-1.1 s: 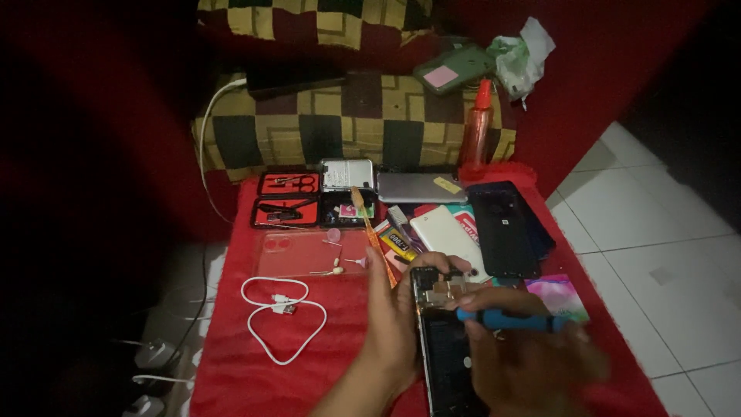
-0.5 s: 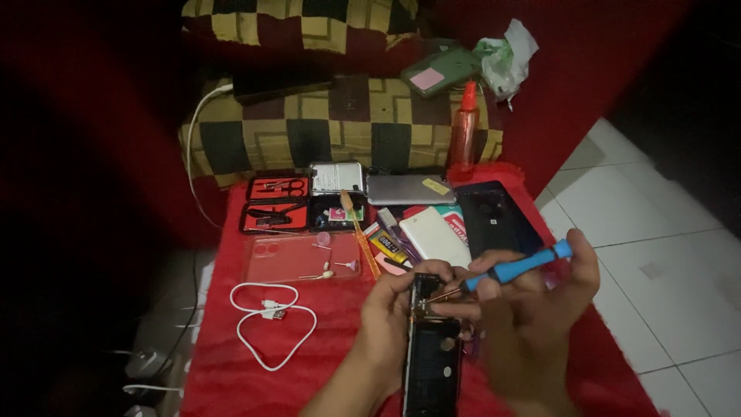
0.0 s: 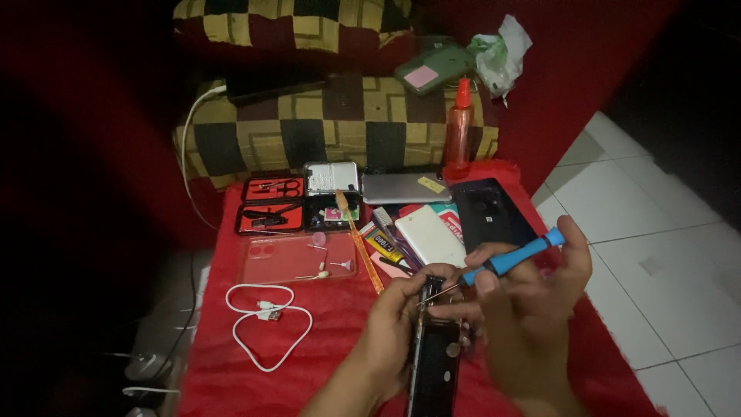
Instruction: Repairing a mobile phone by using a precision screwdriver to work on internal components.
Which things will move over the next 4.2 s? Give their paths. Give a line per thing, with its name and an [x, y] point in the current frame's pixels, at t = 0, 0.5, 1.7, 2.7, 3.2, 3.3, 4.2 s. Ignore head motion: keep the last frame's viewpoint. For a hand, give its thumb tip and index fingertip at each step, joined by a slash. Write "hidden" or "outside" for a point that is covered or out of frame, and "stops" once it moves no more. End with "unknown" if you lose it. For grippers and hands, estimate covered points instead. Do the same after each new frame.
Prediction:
black phone with back cover removed: [435, 351] [441, 357] [425, 345] [418, 343] [409, 343] [409, 342] [400, 334]
blue precision screwdriver: [500, 264] [493, 256] [469, 291] [454, 303] [464, 308] [454, 311] [449, 302]
left hand: [416, 277]/[454, 274] [433, 275]/[475, 290] [392, 268]/[442, 259] [387, 265]/[431, 255] [386, 269]/[424, 258] [380, 264]/[421, 255] [374, 258]/[410, 251]
right hand: [485, 278]/[560, 221] [486, 269]/[542, 210] [448, 302]/[513, 274] [454, 317]/[462, 291] [471, 334]/[479, 307] [473, 332]/[500, 343] [444, 327]/[460, 298]

